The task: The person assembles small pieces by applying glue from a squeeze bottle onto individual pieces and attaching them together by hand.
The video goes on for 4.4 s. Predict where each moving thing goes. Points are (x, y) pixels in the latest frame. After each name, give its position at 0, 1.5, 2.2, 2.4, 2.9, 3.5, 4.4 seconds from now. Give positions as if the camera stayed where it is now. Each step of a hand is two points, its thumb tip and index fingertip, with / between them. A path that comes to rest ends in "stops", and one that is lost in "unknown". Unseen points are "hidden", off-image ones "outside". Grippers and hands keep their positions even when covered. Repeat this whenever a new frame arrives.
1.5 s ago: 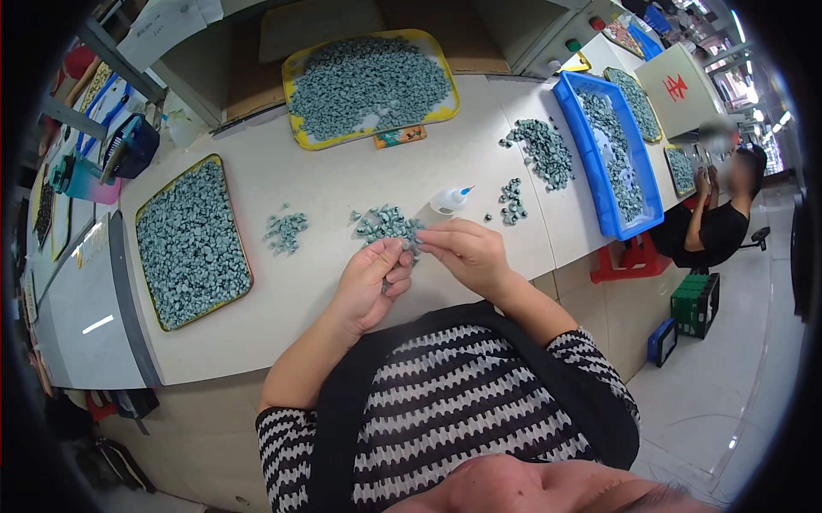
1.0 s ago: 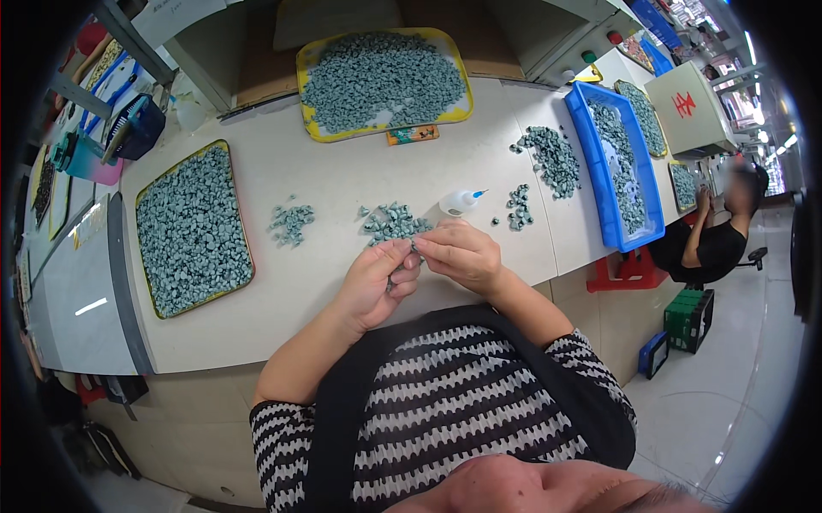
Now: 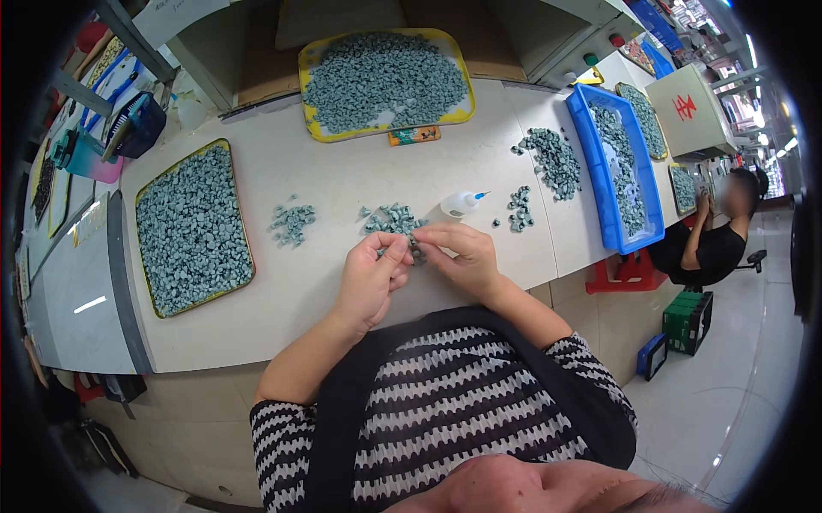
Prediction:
white glue squeeze bottle with blue nozzle: (459, 204) (465, 224) (457, 225) (457, 225) (465, 198) stops
small gray-green piece: (496, 223) hidden hidden hidden hidden hidden (401, 238)
right hand: (426, 245)/(420, 234) (474, 230)/(469, 208) (477, 227)/(465, 211) (477, 227)/(467, 210) (473, 213)/(485, 177) (504, 237)/(496, 225) (418, 254)/(407, 239)

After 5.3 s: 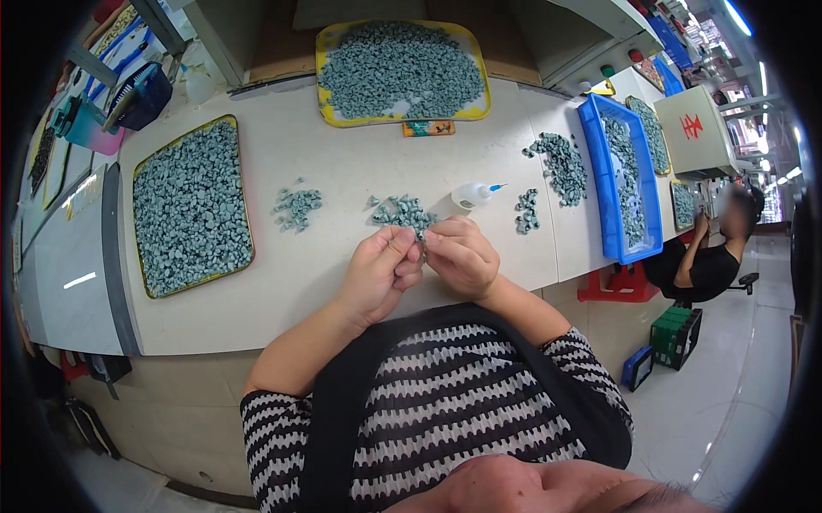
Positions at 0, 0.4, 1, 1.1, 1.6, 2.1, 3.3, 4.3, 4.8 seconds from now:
white glue squeeze bottle with blue nozzle: (471, 195) (471, 195) (471, 195) (471, 195) (471, 195) (471, 195) (471, 195) (485, 214) (471, 229)
small gray-green piece: hidden hidden hidden hidden hidden (409, 231) (427, 231) (417, 228) (412, 227)
right hand: (427, 244)/(432, 237) (428, 245)/(443, 239) (425, 260)/(427, 250) (421, 251)/(424, 250) (427, 240)/(426, 231) (442, 240)/(440, 224) (481, 229)/(479, 219) (491, 222)/(501, 198) (476, 246)/(487, 212)

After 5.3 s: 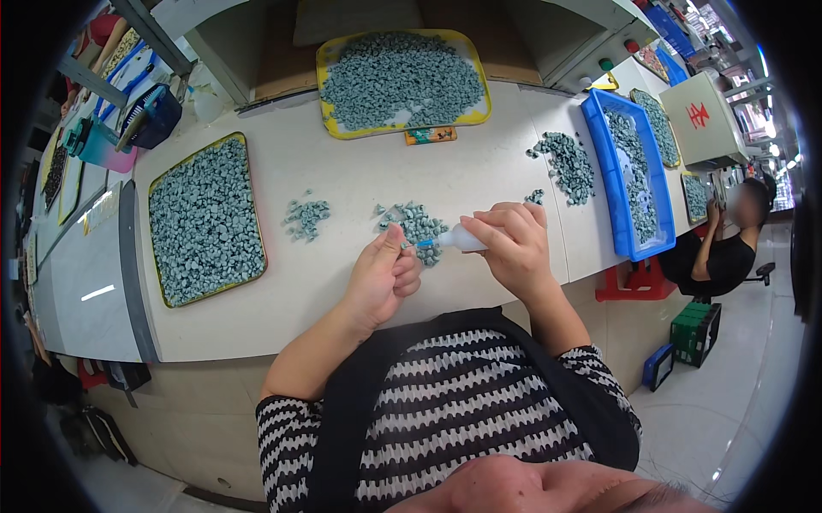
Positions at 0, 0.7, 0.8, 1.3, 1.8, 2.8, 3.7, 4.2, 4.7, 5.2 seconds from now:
white glue squeeze bottle with blue nozzle: (465, 239) (468, 237) (485, 226) (471, 203) stops
small gray-green piece: (406, 244) (405, 246) (407, 246) hidden hidden hidden hidden (383, 242) (389, 246) (394, 250)
left hand: (389, 223)/(402, 250) (389, 224)/(401, 251) (391, 223)/(403, 251) (436, 230)/(446, 261) (443, 238)/(454, 274) (438, 240)/(449, 273) unknown
right hand: (476, 244)/(468, 221) (482, 238)/(472, 218) (489, 229)/(489, 209) (523, 223)/(531, 190) (564, 220)/(573, 198) (587, 216)/(592, 208) (479, 258)/(467, 244) (457, 235)/(445, 222) (431, 258)/(417, 245) (427, 255)/(424, 247)

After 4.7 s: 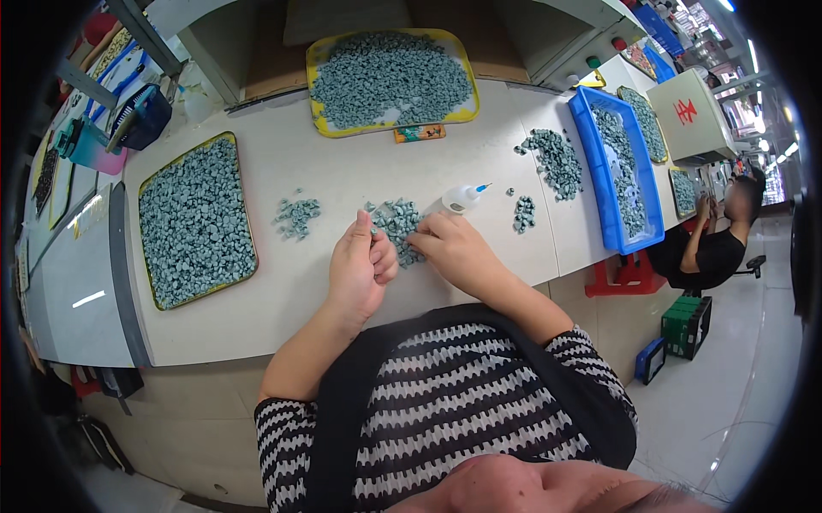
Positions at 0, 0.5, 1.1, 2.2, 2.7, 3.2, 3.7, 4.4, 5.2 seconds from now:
small gray-green piece: (384, 238) (390, 242) (402, 253) hidden hidden hidden hidden hidden hidden
left hand: (357, 211)/(376, 236) (374, 218)/(388, 245) (387, 227)/(398, 259) (382, 230)/(388, 260) (368, 229)/(376, 258) (377, 236)/(382, 262) (376, 241)/(389, 260) (396, 251)/(402, 262) (400, 248)/(401, 261)
right hand: (425, 250)/(411, 238) (422, 247)/(418, 239) (417, 249)/(409, 237) (412, 265)/(394, 248) (393, 264)/(384, 248) (399, 265)/(389, 256) (400, 262)/(397, 244) (414, 249)/(408, 237) (415, 253)/(410, 242)

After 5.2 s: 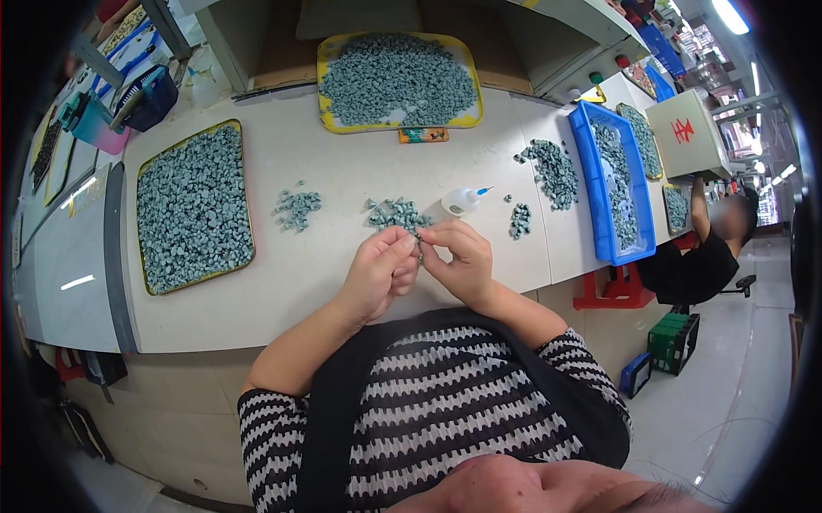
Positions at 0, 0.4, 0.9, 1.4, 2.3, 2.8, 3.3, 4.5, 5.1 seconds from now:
left hand: (410, 237)/(409, 250) (403, 232)/(406, 252) (384, 217)/(388, 237) (385, 216)/(392, 239) (392, 221)/(400, 242) (393, 223)/(399, 245) (396, 222)/(401, 244) stops
right hand: (423, 244)/(420, 232) (422, 241)/(419, 225) (428, 226)/(422, 212) (422, 252)/(425, 251) (423, 261)/(421, 258) stops

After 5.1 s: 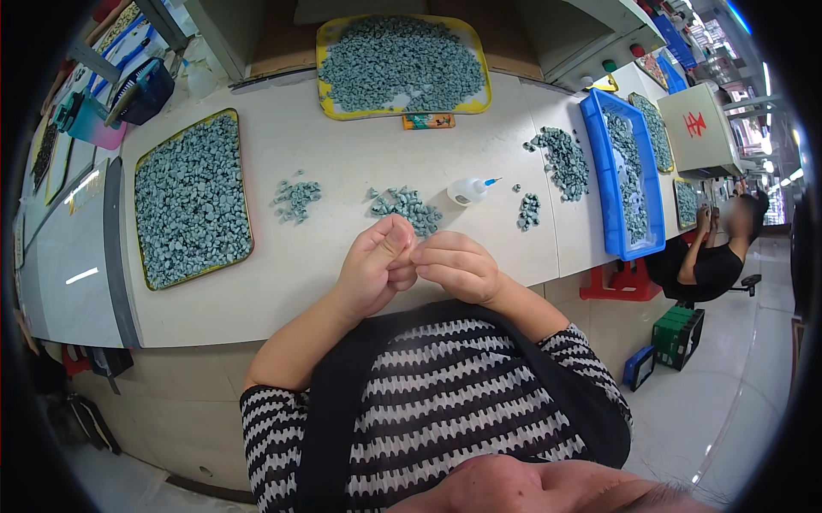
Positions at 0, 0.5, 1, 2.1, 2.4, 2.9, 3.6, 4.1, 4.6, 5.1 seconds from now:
white glue squeeze bottle with blue nozzle: (467, 191) (467, 191) (467, 191) (467, 191) (467, 191) (467, 191) (470, 205) (461, 209) stops
left hand: (395, 221)/(404, 243) (395, 222)/(401, 245) (393, 220)/(404, 242) (394, 216)/(404, 240) (395, 216)/(405, 239) (392, 212)/(403, 214) (402, 214)/(414, 218) (391, 207)/(401, 219) stops
right hand: (428, 268)/(424, 264) (428, 271)/(423, 264) (428, 274)/(425, 266) (427, 271)/(426, 264) (427, 267)/(426, 263) (514, 214)/(519, 201) (463, 215)/(470, 187) (482, 215)/(465, 194) stops

